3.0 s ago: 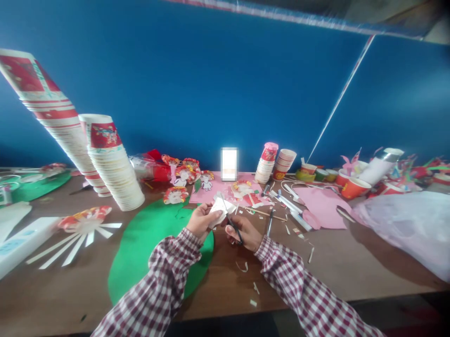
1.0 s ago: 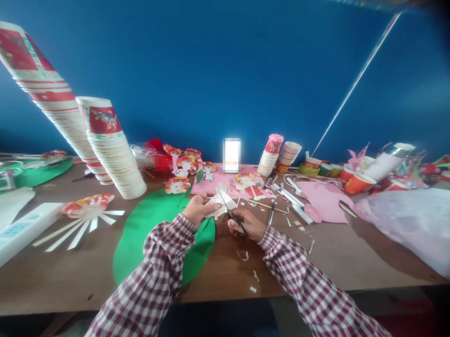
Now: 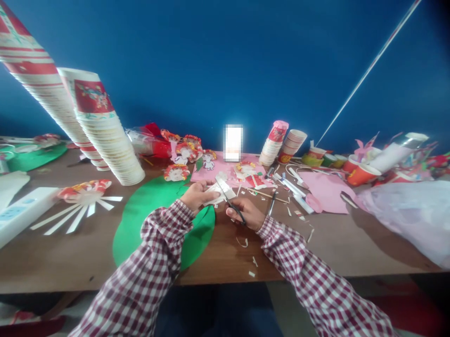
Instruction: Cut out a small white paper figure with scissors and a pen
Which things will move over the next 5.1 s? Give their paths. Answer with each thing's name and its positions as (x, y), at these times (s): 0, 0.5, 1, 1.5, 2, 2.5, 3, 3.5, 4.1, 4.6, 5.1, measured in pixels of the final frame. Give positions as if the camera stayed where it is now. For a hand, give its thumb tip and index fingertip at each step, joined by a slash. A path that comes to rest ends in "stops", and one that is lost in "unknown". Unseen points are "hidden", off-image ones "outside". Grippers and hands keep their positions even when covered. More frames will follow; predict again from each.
left hand: (222, 195)/(219, 185) (221, 194)/(220, 186) (222, 194)/(221, 188) (224, 192)/(222, 185) (227, 191)/(223, 187) stops
right hand: (226, 211)/(229, 214) (225, 211)/(228, 215) (225, 211)/(228, 215) (228, 209)/(228, 213) (229, 205)/(224, 207) (230, 205)/(226, 208) (230, 205)/(226, 209) (231, 203)/(223, 204) stops

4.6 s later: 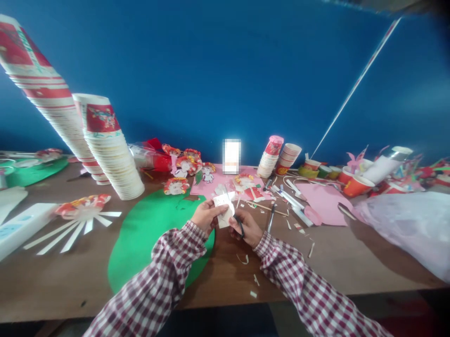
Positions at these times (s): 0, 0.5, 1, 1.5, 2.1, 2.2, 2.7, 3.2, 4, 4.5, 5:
left hand: (230, 206)/(227, 202) (229, 206)/(227, 202) (229, 204)/(227, 202) (226, 203)/(222, 198) (226, 204)/(224, 201) (226, 205)/(224, 201) (226, 204)/(221, 198) (228, 204)/(222, 197) (228, 204)/(222, 197) (228, 204)/(223, 198) (226, 201)/(219, 195)
right hand: (228, 220)/(223, 219) (227, 219)/(221, 218) (228, 219)/(224, 220) (226, 223)/(220, 218) (228, 224)/(221, 222) (229, 225)/(221, 222) (229, 226)/(221, 222) (223, 229)/(221, 220) stops

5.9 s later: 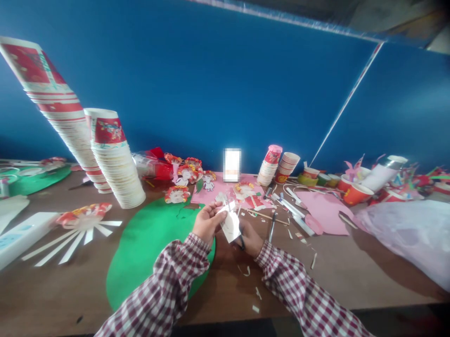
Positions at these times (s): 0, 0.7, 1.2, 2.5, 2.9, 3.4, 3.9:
white paper cutout: (230, 222) (231, 221) (233, 219) (235, 215) stops
right hand: (225, 237)/(224, 234) (226, 235)/(224, 231) (226, 232)/(228, 232) (226, 228)/(225, 224) (227, 226)/(224, 222) (227, 225)/(222, 215) (227, 225)/(222, 214)

